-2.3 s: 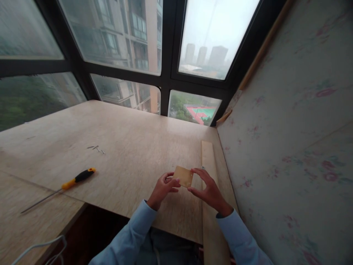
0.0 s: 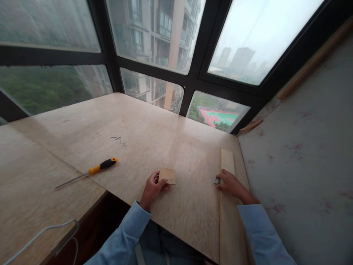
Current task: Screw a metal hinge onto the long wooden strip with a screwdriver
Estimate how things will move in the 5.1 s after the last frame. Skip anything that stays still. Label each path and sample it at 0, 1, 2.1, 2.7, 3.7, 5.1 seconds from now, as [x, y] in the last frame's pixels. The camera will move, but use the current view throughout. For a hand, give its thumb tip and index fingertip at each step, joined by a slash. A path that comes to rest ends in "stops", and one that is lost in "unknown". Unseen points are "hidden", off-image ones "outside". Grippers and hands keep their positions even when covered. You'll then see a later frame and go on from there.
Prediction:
small square wooden piece: [167, 176] [168, 177] [204, 179] [213, 177] stops
small metal hinge: [217, 181] [223, 179] [225, 182] [223, 181] [220, 179] [221, 179]
left hand: [169, 178]/[165, 173] [170, 180]/[165, 174] [204, 180]/[200, 174] [213, 178]/[209, 169] [210, 183]/[211, 175] [211, 183]/[211, 173]
right hand: [219, 186]/[216, 177] [222, 183]/[221, 175] [224, 185]/[222, 176] [226, 185]/[223, 178] [222, 182]/[220, 175] [223, 183]/[221, 176]

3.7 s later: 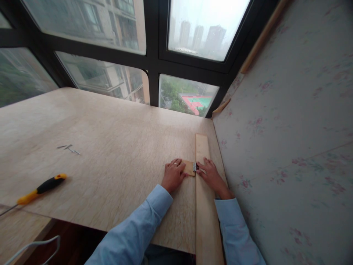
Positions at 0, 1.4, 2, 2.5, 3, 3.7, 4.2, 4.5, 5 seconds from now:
small metal screw: [77, 152] [77, 152] [77, 152] [77, 152] [77, 152] [77, 152] [77, 158] [84, 160] [133, 163]
left hand: [186, 174]/[186, 166] [186, 174]/[186, 164] [186, 173]/[185, 163] [185, 173]/[184, 163] [175, 184]/[176, 173] unknown
right hand: [198, 169]/[195, 163] [198, 170]/[197, 163] [198, 171]/[197, 164] [198, 171]/[198, 163] [197, 176]/[196, 165] [80, 165]/[78, 155] [73, 156]/[76, 158] [78, 158]/[83, 159] [127, 164]/[133, 158]

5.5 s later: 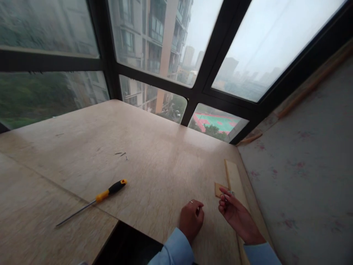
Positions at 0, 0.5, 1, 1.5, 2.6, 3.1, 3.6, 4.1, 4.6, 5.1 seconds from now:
small metal screw: [222, 194] [251, 198] [246, 186] [241, 184] [239, 185] [237, 187] [235, 190] [235, 192] [235, 192] hidden
left hand: [200, 210]/[204, 208] [198, 207]/[202, 207] [235, 223]/[226, 214] [243, 215]/[233, 205] [234, 199]/[237, 191] [235, 199]/[235, 193] [239, 210]/[231, 204] [241, 210]/[235, 204] [240, 209]/[234, 203] [236, 208]/[230, 204]
right hand: [225, 196]/[222, 189] [256, 200]/[252, 193] [250, 189]/[247, 183] [245, 185]/[241, 181] [243, 184]/[242, 183] [239, 187]/[236, 187] [237, 189]/[235, 189] stops

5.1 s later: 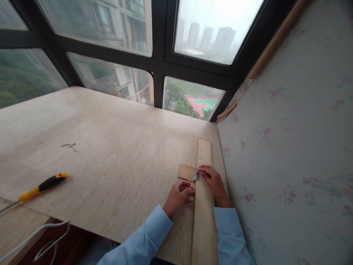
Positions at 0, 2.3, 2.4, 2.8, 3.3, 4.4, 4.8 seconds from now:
yellow and black screwdriver: [29, 195] [44, 188] [81, 171] [187, 175] [216, 173] stops
right hand: [201, 171]/[198, 170] [66, 169]/[80, 164] [104, 148]/[110, 147] [197, 151]/[192, 148] [220, 165]/[221, 163] [215, 166]/[216, 163] [216, 166]/[217, 163]

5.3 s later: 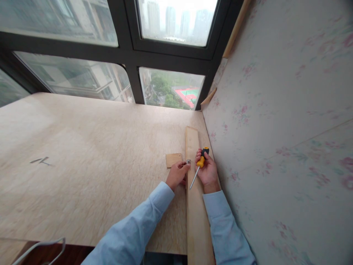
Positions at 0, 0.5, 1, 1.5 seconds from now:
yellow and black screwdriver: [201, 162] [208, 157] [203, 154] [201, 154]
left hand: [190, 165]/[191, 164] [189, 165]/[191, 167] [186, 169]/[189, 170] [188, 169]/[190, 171]
right hand: [203, 153]/[204, 150] [213, 152]/[215, 146] [205, 153]/[216, 139] [202, 154]/[216, 144]

